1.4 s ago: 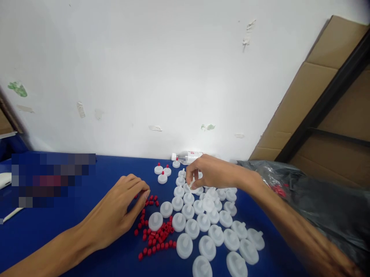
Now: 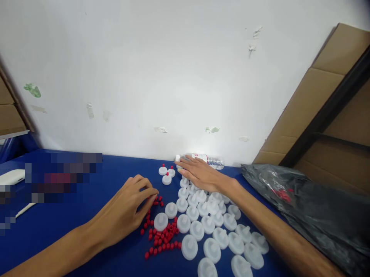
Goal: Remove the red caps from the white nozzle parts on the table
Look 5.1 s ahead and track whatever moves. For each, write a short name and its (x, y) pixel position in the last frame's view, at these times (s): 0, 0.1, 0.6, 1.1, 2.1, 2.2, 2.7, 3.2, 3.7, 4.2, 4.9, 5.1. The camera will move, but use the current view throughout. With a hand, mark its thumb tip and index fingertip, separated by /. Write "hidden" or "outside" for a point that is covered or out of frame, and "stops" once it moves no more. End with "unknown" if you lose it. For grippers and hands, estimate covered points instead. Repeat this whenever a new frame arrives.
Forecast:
white plastic nozzle: (179, 168) (179, 168) (179, 168) (180, 171) (169, 200) (167, 190) (204, 174) (203, 193) (201, 198) (199, 200) (202, 204) (201, 204)
left hand: (154, 194)/(160, 197) (154, 194)/(160, 197) (155, 196)/(160, 198) (153, 193)/(158, 197) (157, 200)/(164, 206) (154, 193)/(148, 217) (156, 191)/(158, 193) stops
right hand: (180, 172)/(175, 163) (181, 170)/(175, 166) (181, 173)/(175, 163) (180, 171)/(176, 174) (168, 208)/(158, 199) (177, 190)/(162, 187) (194, 182)/(197, 180) (199, 195)/(198, 196) (199, 201)/(197, 201) (197, 204)/(196, 202) (200, 205)/(198, 204) (201, 206)/(198, 204)

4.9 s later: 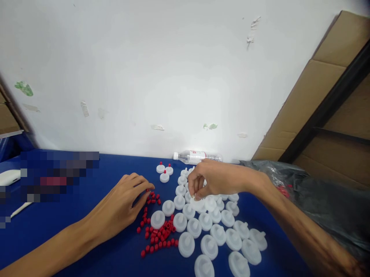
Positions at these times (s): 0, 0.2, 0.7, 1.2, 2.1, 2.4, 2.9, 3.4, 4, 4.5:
white plastic nozzle: (165, 178) (165, 178) (165, 178) (164, 178) (196, 158) (204, 181) hidden hidden hidden hidden
white plastic nozzle: (169, 170) (169, 170) (169, 170) (169, 170) (169, 170) (169, 170) (169, 170) (170, 171) (193, 175) (210, 186)
left hand: (150, 191)/(156, 191) (149, 191)/(156, 191) (151, 191)/(157, 191) (149, 190)/(154, 192) (138, 178)/(129, 200) (151, 189)/(151, 192) (150, 192)/(158, 188) (144, 183)/(149, 177) (143, 183)/(136, 198) (145, 184)/(153, 186)
right hand: (197, 202)/(194, 201) (197, 203)/(194, 201) (166, 181)/(159, 172) (165, 180)/(159, 175) (190, 162)/(184, 159) (199, 182)/(199, 183) (181, 165)/(179, 167) (161, 177)/(162, 172) (188, 183)/(176, 172) (206, 197)/(199, 182)

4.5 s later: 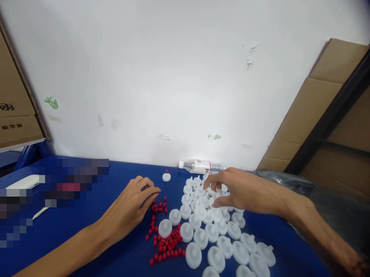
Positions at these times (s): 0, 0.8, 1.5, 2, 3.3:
white plastic nozzle: (166, 177) (166, 177) (167, 181) (210, 185) hidden
left hand: (154, 192)/(161, 194) (159, 196)/(163, 195) (153, 189)/(156, 194) (150, 194)/(137, 215) (138, 182)/(140, 172)
right hand: (213, 207)/(205, 191) (200, 194)/(196, 187) (162, 187)/(160, 185) (209, 186)/(200, 186) (231, 187)/(233, 179)

